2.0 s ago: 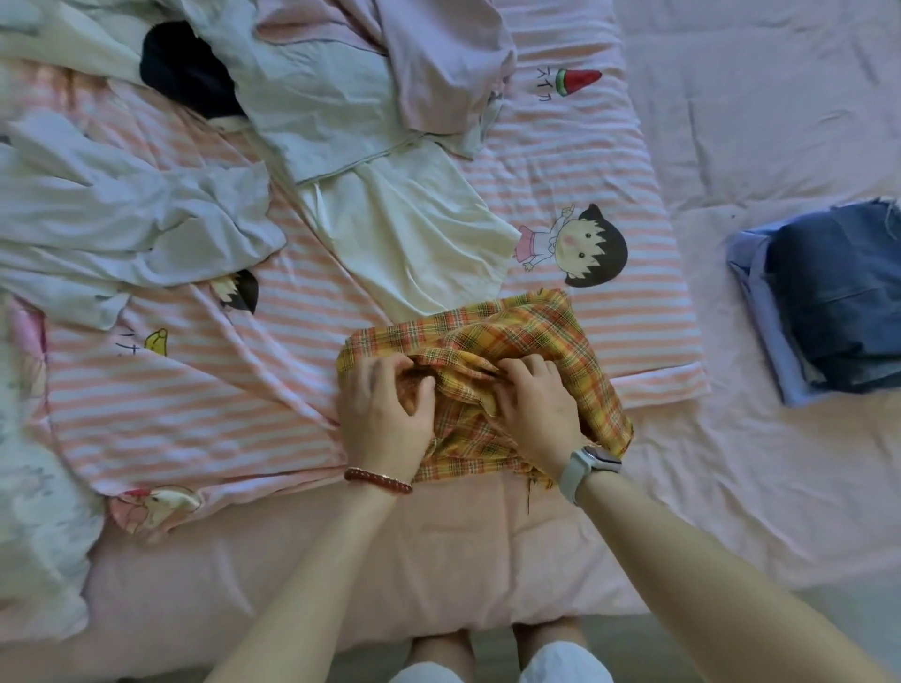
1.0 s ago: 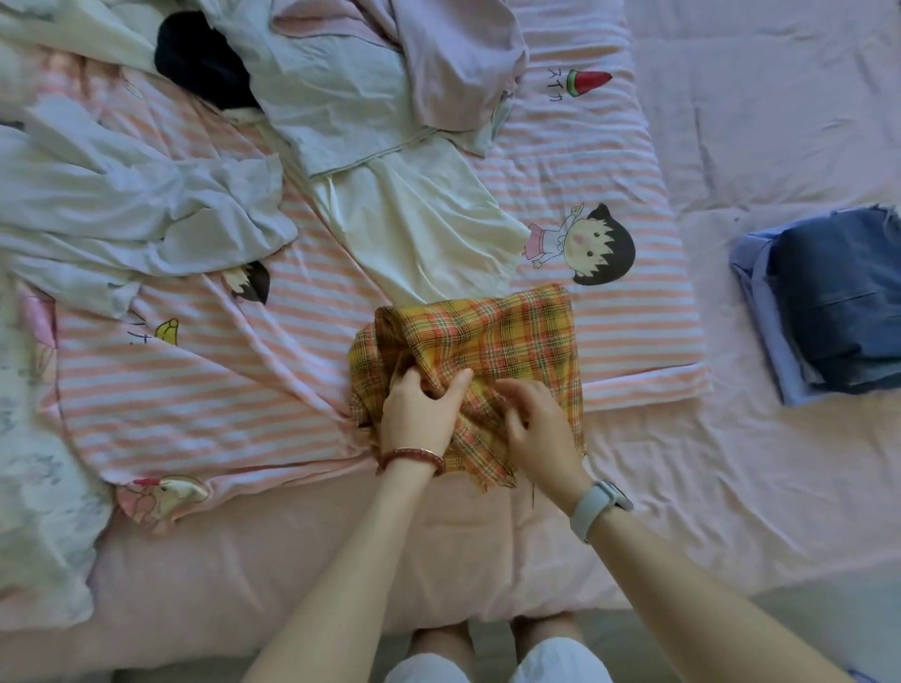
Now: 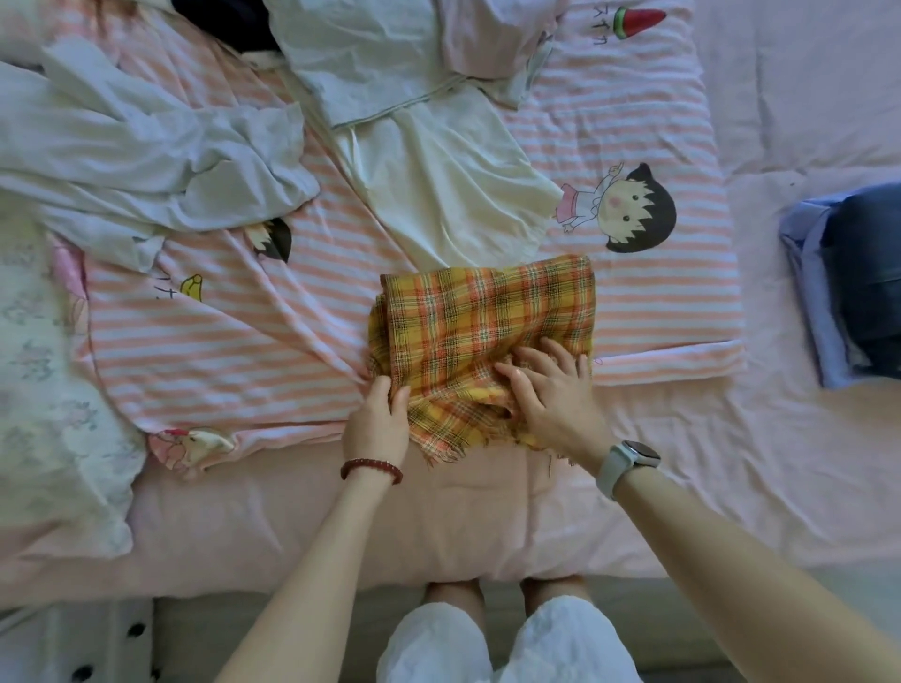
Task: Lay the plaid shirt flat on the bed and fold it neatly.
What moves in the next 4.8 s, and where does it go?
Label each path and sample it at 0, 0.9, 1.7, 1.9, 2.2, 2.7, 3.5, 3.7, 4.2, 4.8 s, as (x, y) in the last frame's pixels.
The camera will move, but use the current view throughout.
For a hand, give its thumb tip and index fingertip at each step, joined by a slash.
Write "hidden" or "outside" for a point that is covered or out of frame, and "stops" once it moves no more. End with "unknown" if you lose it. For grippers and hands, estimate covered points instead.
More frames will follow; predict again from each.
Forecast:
yellow plaid shirt: (483, 352) (488, 352) (489, 353) (487, 355) (487, 369) (490, 362) (467, 363) stops
left hand: (400, 380)/(391, 402) (441, 423)/(421, 456) (449, 433)/(417, 422) (432, 436)/(422, 428) (399, 447)/(401, 461) (435, 325)/(418, 326) (371, 323)/(357, 322) (430, 326)/(408, 286) (438, 350)/(414, 309) (421, 346)/(401, 303)
right hand: (510, 367)/(492, 361) (527, 370)/(517, 340) (553, 398)/(572, 379) (563, 405)/(571, 403) (597, 425)/(592, 429) (549, 366)/(557, 319) (516, 370)/(515, 323) (507, 359)/(503, 312) (518, 346)/(516, 309) (614, 441)/(618, 441)

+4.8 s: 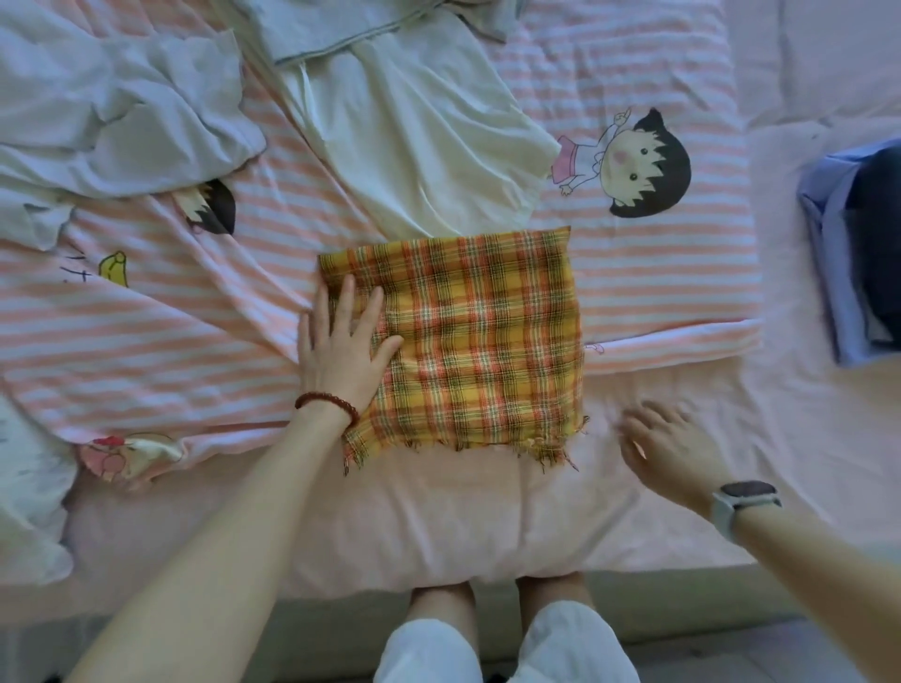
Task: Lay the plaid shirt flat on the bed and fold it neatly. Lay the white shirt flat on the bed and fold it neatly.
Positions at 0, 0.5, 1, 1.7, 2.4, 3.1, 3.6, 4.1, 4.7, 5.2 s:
yellow plaid shirt: (455, 342) (453, 343) (502, 406) outside outside outside stops
white button-up shirt: (422, 124) (422, 124) (422, 124) (422, 124) (422, 124) (422, 124) (422, 124) (422, 124) (386, 160) (468, 233)
left hand: (397, 332)/(372, 283) (374, 327)/(343, 319) (399, 373)/(359, 340) outside outside outside (590, 245)/(553, 197) (357, 288)/(303, 242) (388, 223)/(314, 213) (537, 421)/(552, 389)
right hand: (617, 434)/(620, 432) (541, 330)/(559, 308) (619, 386)/(628, 348) outside outside outside (776, 228)/(756, 183) (382, 194)/(384, 95) (489, 323)/(483, 334) (584, 315)/(583, 264)

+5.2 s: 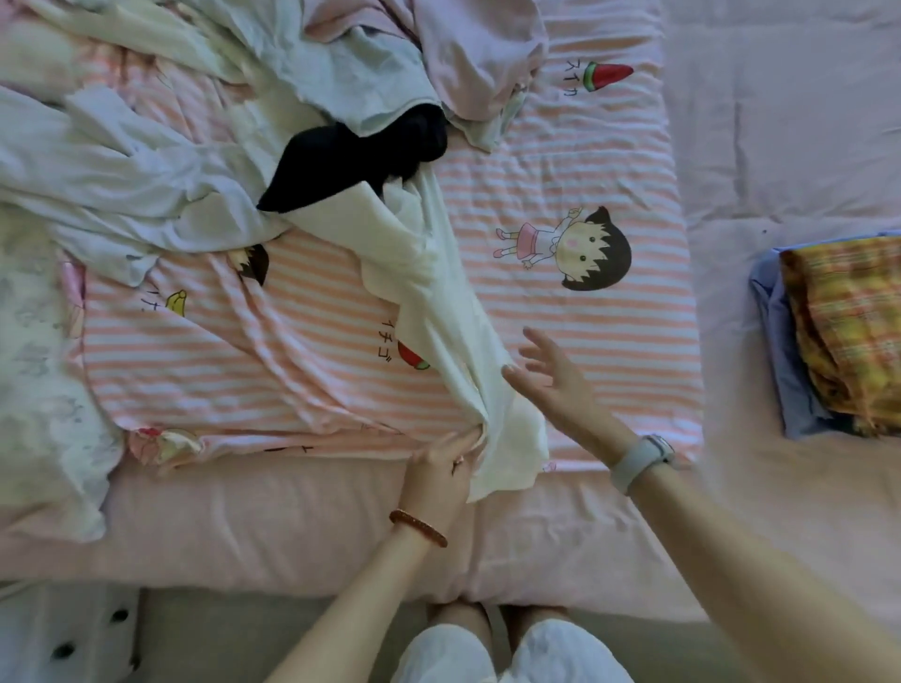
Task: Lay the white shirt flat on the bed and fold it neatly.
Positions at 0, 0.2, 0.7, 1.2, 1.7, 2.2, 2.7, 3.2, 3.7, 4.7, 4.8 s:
white button-up shirt: (429, 296) (419, 313) (540, 366) (563, 389) (575, 357) hidden hidden hidden hidden outside outside
left hand: (469, 449)/(484, 424) (472, 474)/(487, 452) (531, 415)/(556, 329) (609, 325)/(589, 329) (635, 218)/(620, 242) unknown
right hand: (499, 365)/(517, 326) (453, 377)/(456, 378) (676, 428)/(675, 434) (712, 380)/(729, 356) (680, 276)/(713, 303) unknown

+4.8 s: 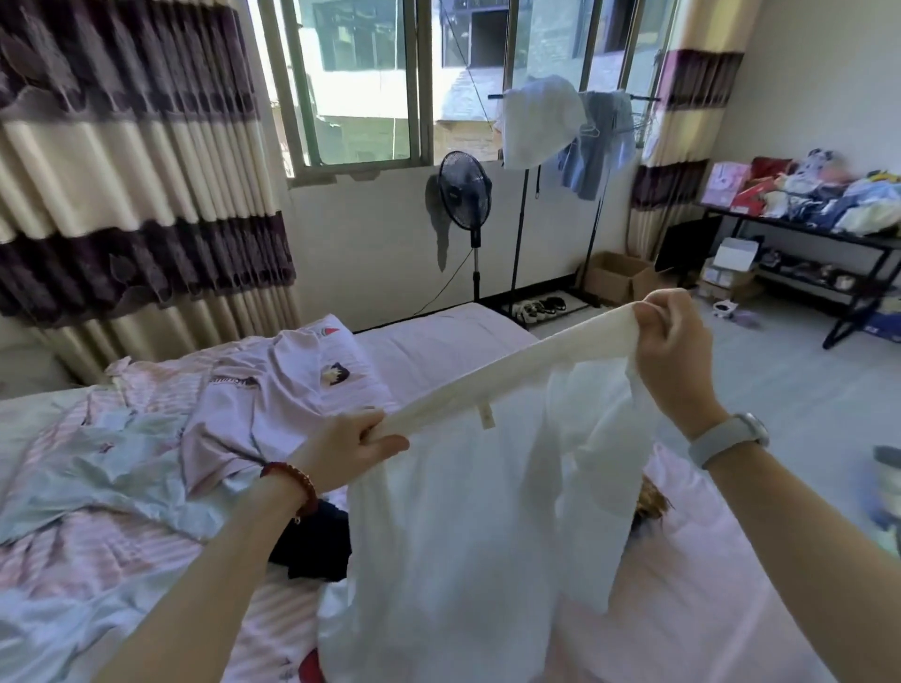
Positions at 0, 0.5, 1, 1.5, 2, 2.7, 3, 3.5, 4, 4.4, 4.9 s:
white button-up shirt: (486, 507) outside outside outside (342, 619) (333, 619) (347, 621) (345, 620) (367, 603) (381, 604) (357, 601)
left hand: (401, 441)/(366, 448) outside outside (177, 634)/(161, 676) (207, 576)/(205, 571) (216, 591)/(215, 578) (212, 606)/(205, 603) (196, 582)/(193, 592) (252, 568)/(236, 567) outside outside
right hand: (640, 305)/(637, 307) outside (557, 630)/(546, 633) (421, 484)/(422, 485) (376, 468)/(382, 470) (384, 469)/(388, 470) (399, 473)/(401, 472) (397, 455)/(407, 459) (358, 491)/(357, 472) outside outside

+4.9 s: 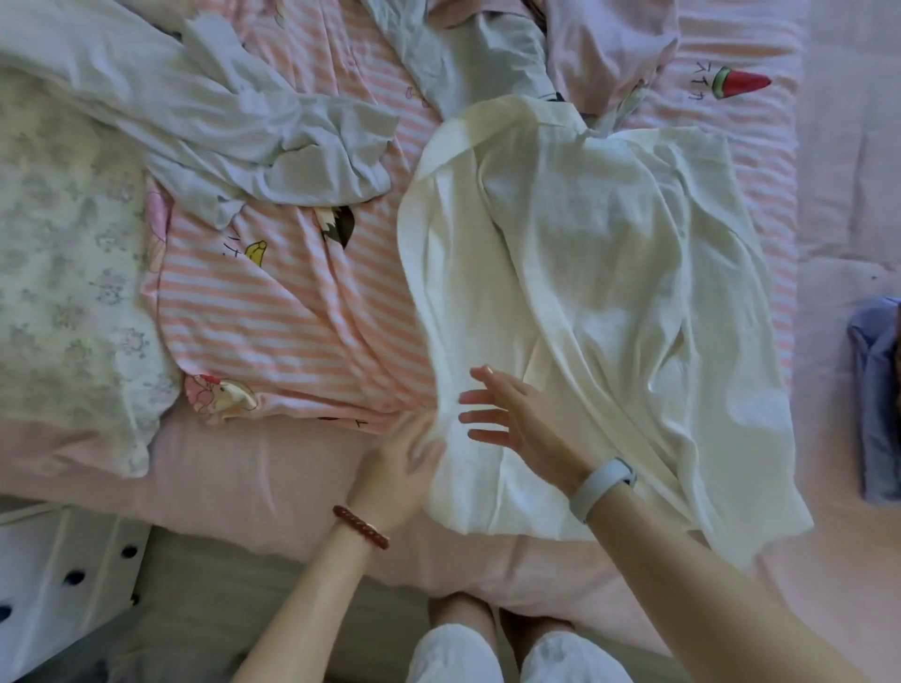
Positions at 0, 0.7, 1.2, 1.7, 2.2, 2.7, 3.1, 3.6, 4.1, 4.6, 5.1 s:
white button-up shirt: (591, 331) (603, 327) (602, 332) (615, 353) (607, 350) (615, 356) (599, 343) (646, 366) (593, 374) (580, 360) (573, 356)
left hand: (439, 439)/(443, 407) (465, 436)/(447, 422) (519, 449)/(509, 469) (448, 436)/(431, 441) (502, 487)/(492, 446) (676, 390)/(660, 366) (638, 386)/(642, 392) (665, 391)/(672, 393) (615, 390)/(606, 387) (577, 420)/(592, 425) (550, 423)/(535, 409)
right hand: (474, 370)/(463, 379) (586, 450)/(582, 447) (658, 460)/(654, 464) (645, 464)/(640, 493) (710, 500)/(738, 470) (748, 494)/(748, 469) (708, 495)/(721, 467) outside (661, 519)/(645, 483) (702, 523)/(700, 523) (739, 561)/(742, 537)

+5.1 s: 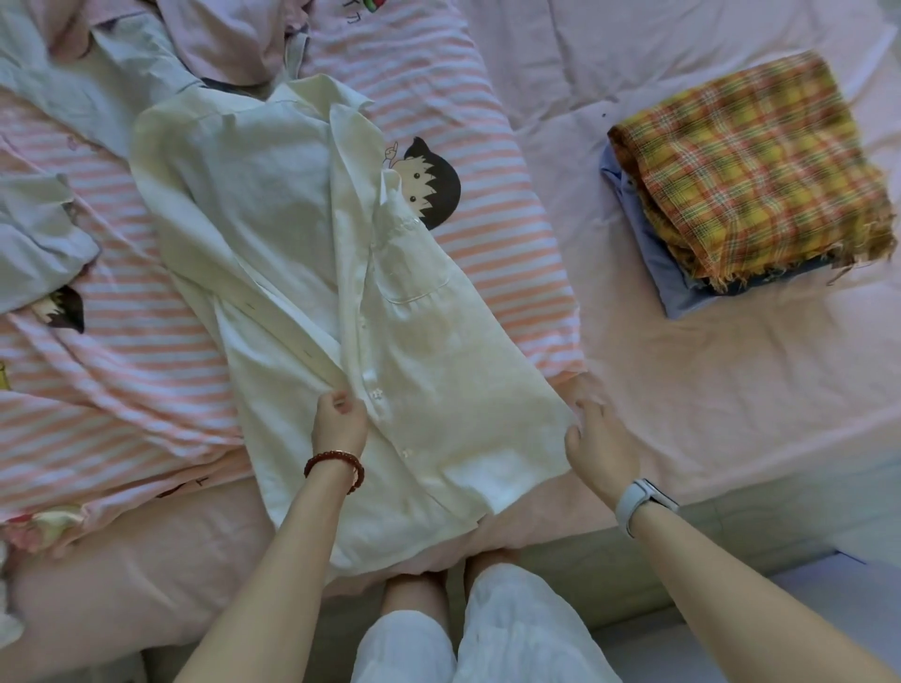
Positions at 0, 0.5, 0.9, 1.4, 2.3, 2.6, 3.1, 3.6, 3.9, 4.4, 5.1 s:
white button-up shirt: (345, 324) (362, 342) (328, 293) (287, 263) (316, 285) (304, 267) (285, 261) (303, 274) (294, 266) (277, 256) (305, 285)
left hand: (354, 395)/(345, 388) (241, 278)/(240, 274) (173, 173)/(134, 156) (85, 129)/(80, 118) (232, 172)/(242, 167) (201, 134)/(208, 149) (175, 158)/(188, 173) (187, 165)/(192, 172) (183, 165)/(191, 172) (150, 153)/(164, 170) (226, 169)/(231, 178)
right hand: (578, 428)/(580, 404) (429, 259)/(426, 234) (343, 111)/(349, 88) (340, 76)/(334, 79) (322, 125)/(298, 97) (305, 126)/(312, 120) (265, 76)/(229, 82) (333, 128)/(321, 93) (318, 112)/(289, 89) (260, 126)/(271, 128) (317, 170)/(317, 143)

